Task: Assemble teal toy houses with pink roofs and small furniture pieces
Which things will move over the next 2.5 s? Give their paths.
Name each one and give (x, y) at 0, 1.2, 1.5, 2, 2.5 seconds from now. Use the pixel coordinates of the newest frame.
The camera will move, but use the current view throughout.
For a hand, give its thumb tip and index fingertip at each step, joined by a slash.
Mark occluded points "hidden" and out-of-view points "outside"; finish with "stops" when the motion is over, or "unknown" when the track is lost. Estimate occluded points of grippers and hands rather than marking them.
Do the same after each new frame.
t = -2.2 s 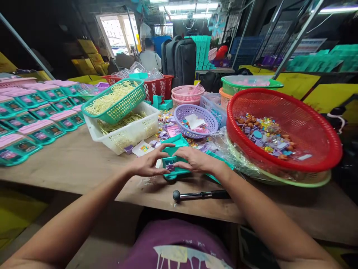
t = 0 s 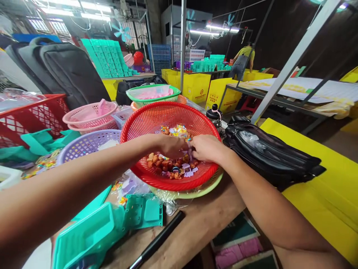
teal toy house body: (89, 238) (89, 238) (89, 238) (89, 236) (82, 247)
tiny pink toy piece: hidden (85, 262) (78, 268) (90, 262) (81, 265)
left hand: (188, 152)/(187, 154) outside/(85, 259) outside/(82, 267) outside (69, 266)/outside
right hand: (194, 150)/(194, 150) (82, 268)/(89, 254) outside/(81, 268) (95, 266)/(91, 265) (91, 264)/outside

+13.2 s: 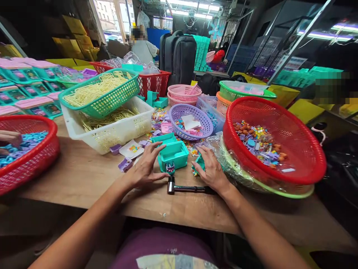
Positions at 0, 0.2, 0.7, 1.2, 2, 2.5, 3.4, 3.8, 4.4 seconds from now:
teal toy house body: (173, 155) (173, 155) (173, 155) (176, 152) (156, 163) stops
flat teal toy house panel: (198, 164) (200, 168) (201, 168) (204, 174) stops
left hand: (169, 173)/(168, 146) (169, 174)/(168, 144) (159, 149)/(161, 143) (181, 162)/(181, 156) (159, 168)/(161, 164) (159, 168)/(162, 163) (178, 116)/(177, 119) unknown
right hand: (193, 162)/(195, 149) (197, 160)/(196, 148) (200, 159)/(198, 148) (198, 156)/(199, 163) (185, 155)/(181, 156) (173, 155)/(168, 154) (181, 150)/(181, 149) (181, 160)/(178, 151) (184, 152)/(183, 147)

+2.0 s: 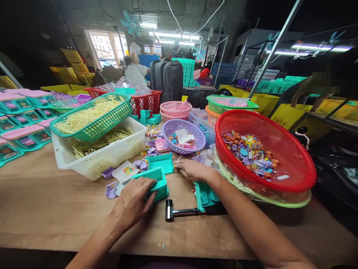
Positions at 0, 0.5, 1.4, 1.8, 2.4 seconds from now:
left hand: (155, 190)/(157, 185) (155, 190)/(158, 183) (171, 132)/(171, 135) unknown
right hand: (181, 171)/(178, 172) (169, 172)/(165, 172) (177, 166)/(177, 165) (178, 177)/(175, 168) (180, 168)/(179, 162)

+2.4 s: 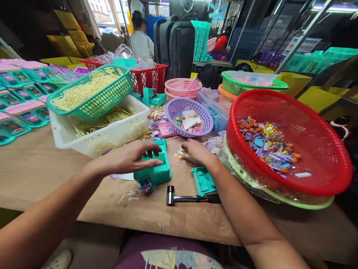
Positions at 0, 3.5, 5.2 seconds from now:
left hand: (162, 161)/(163, 153) (164, 130)/(166, 131) unknown

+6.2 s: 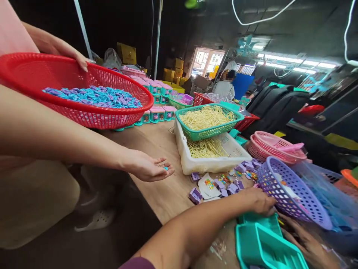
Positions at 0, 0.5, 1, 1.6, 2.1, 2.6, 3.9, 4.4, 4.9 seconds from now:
left hand: (276, 212)/(271, 208) (273, 210)/(274, 202) (272, 210)/(271, 202) (273, 202)/(273, 201) (282, 212)/(283, 210) (247, 190)/(241, 184) (307, 234)/(296, 223) unknown
right hand: (280, 225)/(273, 216) (273, 225)/(264, 212) (269, 223)/(260, 210) (292, 223)/(281, 213) (287, 222)/(280, 212) (289, 222)/(280, 212) (290, 227)/(282, 219) (281, 229)/(276, 223) (281, 225)/(276, 220)

